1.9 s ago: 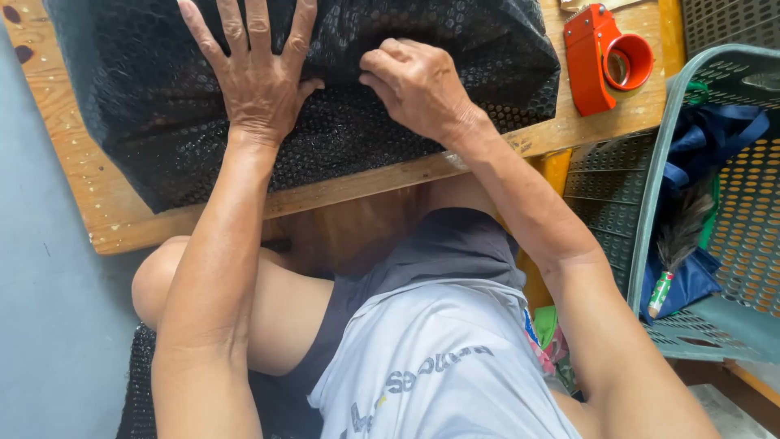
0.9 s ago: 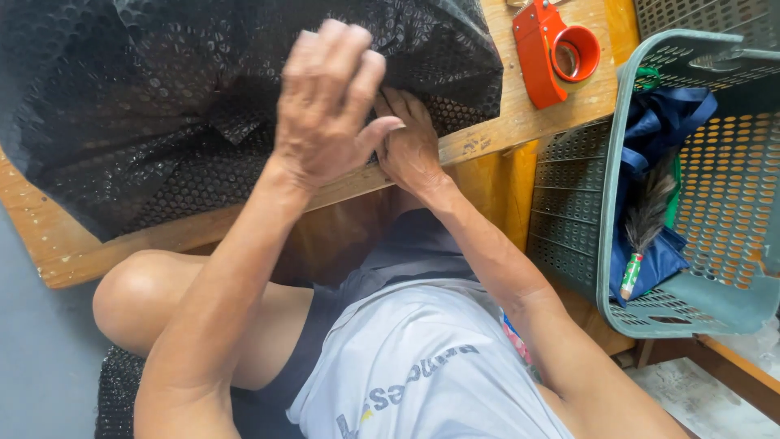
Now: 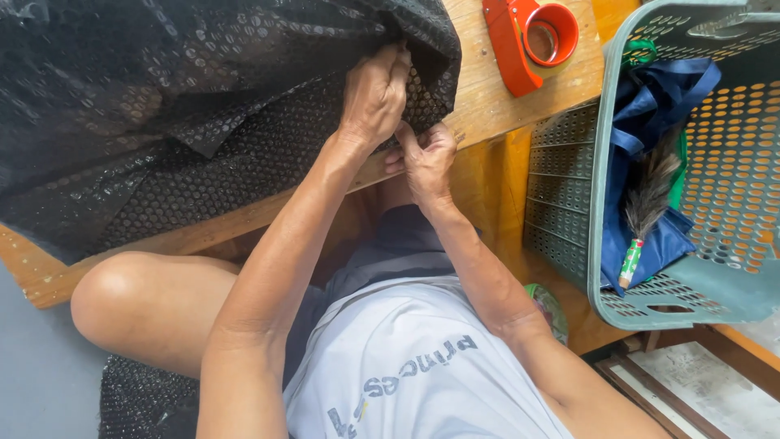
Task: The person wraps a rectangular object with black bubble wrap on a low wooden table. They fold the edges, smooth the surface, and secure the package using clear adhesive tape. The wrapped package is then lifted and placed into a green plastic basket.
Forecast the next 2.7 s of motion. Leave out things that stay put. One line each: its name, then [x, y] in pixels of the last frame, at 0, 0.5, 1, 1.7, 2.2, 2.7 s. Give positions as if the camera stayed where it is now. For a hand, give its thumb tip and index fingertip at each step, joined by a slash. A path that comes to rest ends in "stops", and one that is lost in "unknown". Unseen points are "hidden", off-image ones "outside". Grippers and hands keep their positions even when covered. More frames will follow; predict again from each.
black bubble-wrapped package: [207, 98] [219, 94] [216, 95] [214, 87] [214, 82] [212, 80]
left hand: [403, 53]/[410, 56] [399, 50]/[396, 62] [383, 67]/[395, 54] [380, 67]/[388, 59] [383, 65]/[389, 61] [409, 70]/[395, 67]
right hand: [395, 122]/[412, 141] [404, 127]/[422, 146] [400, 122]/[420, 145] [440, 86]/[447, 94] [422, 49]/[434, 45] [424, 54]/[426, 42]

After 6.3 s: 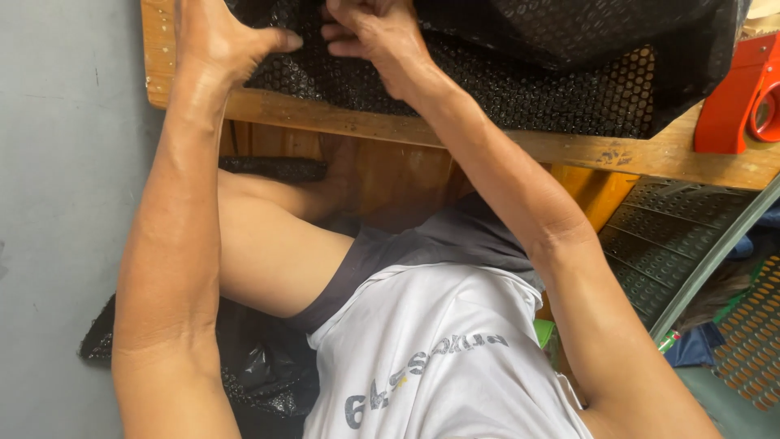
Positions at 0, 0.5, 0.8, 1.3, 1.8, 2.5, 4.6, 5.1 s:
black bubble-wrapped package: [475, 43] [476, 39] [477, 34] [482, 19] [486, 22] [486, 22] outside outside
left hand: [300, 38]/outside [276, 82]/outside [282, 20]/outside [231, 4]/outside outside outside [514, 24]/outside unknown
right hand: [328, 4]/[340, 14] outside outside [425, 48]/[421, 36] [422, 57]/[433, 32] [288, 52]/[292, 62] [498, 18]/outside [492, 139]/[486, 103]

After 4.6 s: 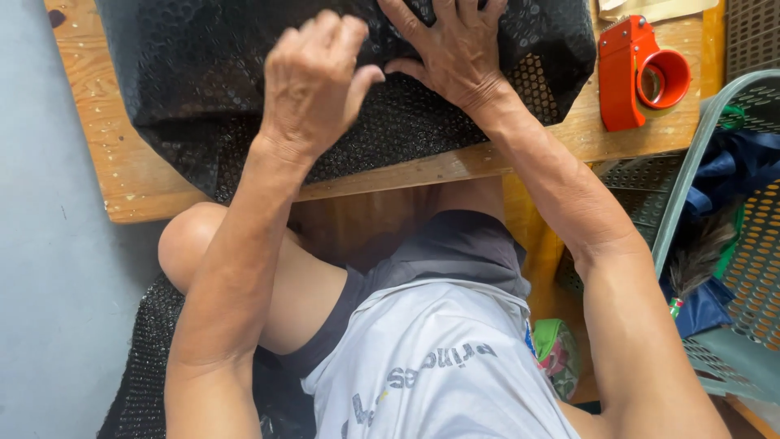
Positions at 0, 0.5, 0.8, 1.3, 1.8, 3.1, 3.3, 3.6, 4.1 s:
black bubble-wrapped package: [360, 55] [360, 60] [356, 58] [344, 2] outside outside stops
right hand: [379, 68]/outside [398, 173]/[381, 144] [400, 148]/[390, 132] [402, 86]/[388, 90] [404, 70]/[392, 83] [364, 10]/[382, 14] [357, 11]/[391, 6] [367, 18]/outside [367, 13]/outside

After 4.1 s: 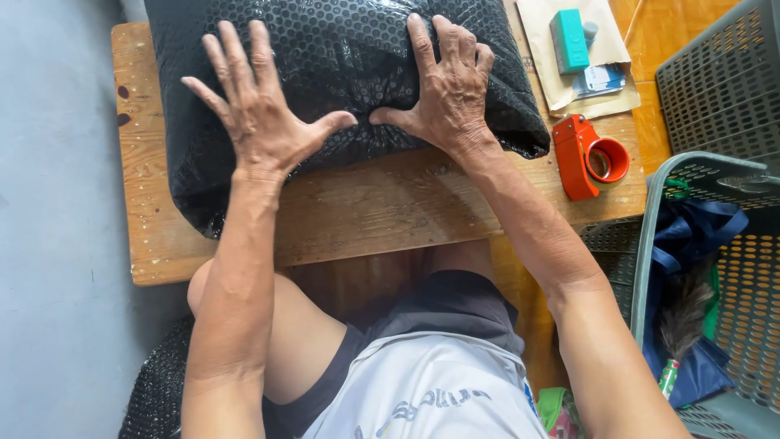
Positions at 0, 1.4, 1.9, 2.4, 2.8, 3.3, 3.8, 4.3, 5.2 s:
black bubble-wrapped package: [345, 67] [352, 97] [376, 108] [375, 113] [375, 108] [380, 109] [382, 111] [382, 117] [377, 120]
left hand: [359, 112]/[254, 24] [370, 167]/[292, 71] [415, 198]/[337, 118] [411, 183]/[337, 106] [404, 189]/[338, 103] [406, 181]/[339, 97] [402, 166]/[393, 93] [399, 188]/[379, 179] [407, 192]/[398, 173]
right hand: [368, 118]/[414, 19] [505, 132]/[490, 137] [536, 121]/[523, 127] [407, 200]/[427, 164] [403, 187]/[418, 171] [414, 174]/[424, 172] [412, 155]/[423, 156] [414, 165]/[424, 165] [412, 184]/[423, 184]

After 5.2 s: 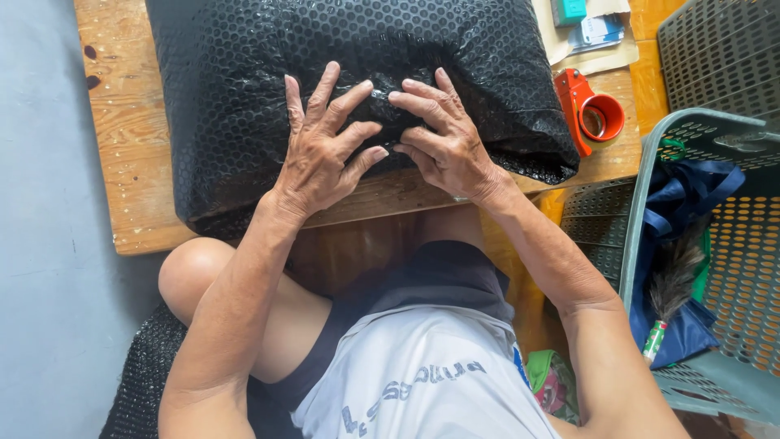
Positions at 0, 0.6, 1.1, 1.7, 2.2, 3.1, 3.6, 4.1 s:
black bubble-wrapped package: [353, 73] [350, 65] [356, 76] [385, 92] [388, 94] [343, 78] [345, 83] [347, 83]
strip of clear adhesive tape: hidden hidden hidden hidden [526, 207] [446, 200] [385, 157] [386, 155]
left hand: [389, 153]/[379, 132] [382, 132]/[374, 139] [385, 136]/[372, 139] [380, 137]/[369, 143] [380, 138]/[369, 144] [380, 136]/[374, 139] [378, 136]/[370, 140] [370, 135]/[366, 142]
right hand: [393, 143]/[404, 143] [387, 134]/[401, 137] [395, 121]/[413, 122] [515, 224]/[513, 226] [543, 211]/[538, 211] [470, 205]/[507, 167] [393, 156]/[389, 107] [396, 152]/[379, 107]

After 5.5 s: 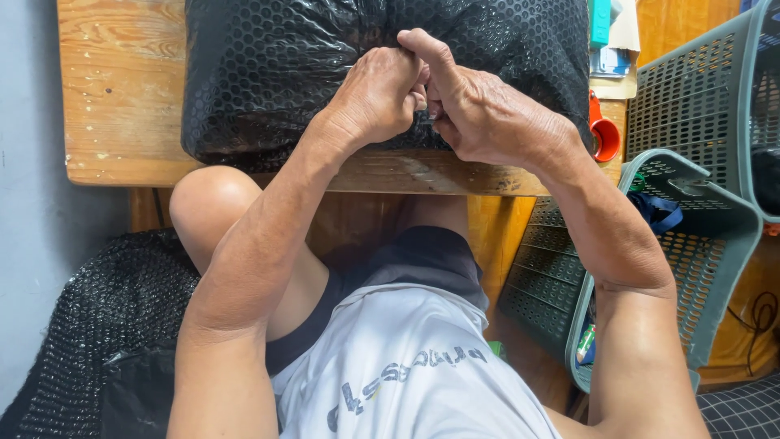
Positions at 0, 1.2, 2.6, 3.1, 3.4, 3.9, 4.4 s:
black bubble-wrapped package: [384, 55] [395, 55] [422, 41] stops
strip of clear adhesive tape: [425, 112] [423, 113] [437, 102] [439, 98] [438, 97] [439, 95] [433, 101]
left hand: [405, 93]/[408, 104] [424, 122]/[418, 103] [426, 115]/[431, 86] [428, 97]/[426, 67] [432, 72]/[422, 62] [430, 64]/[422, 58] [425, 95]/[414, 54]
right hand: [444, 120]/[408, 39] [438, 103]/[415, 35] [443, 103]/[464, 82] [442, 97]/[490, 64] [446, 73]/[496, 54] [433, 68]/[489, 44] [444, 88]/[486, 52]

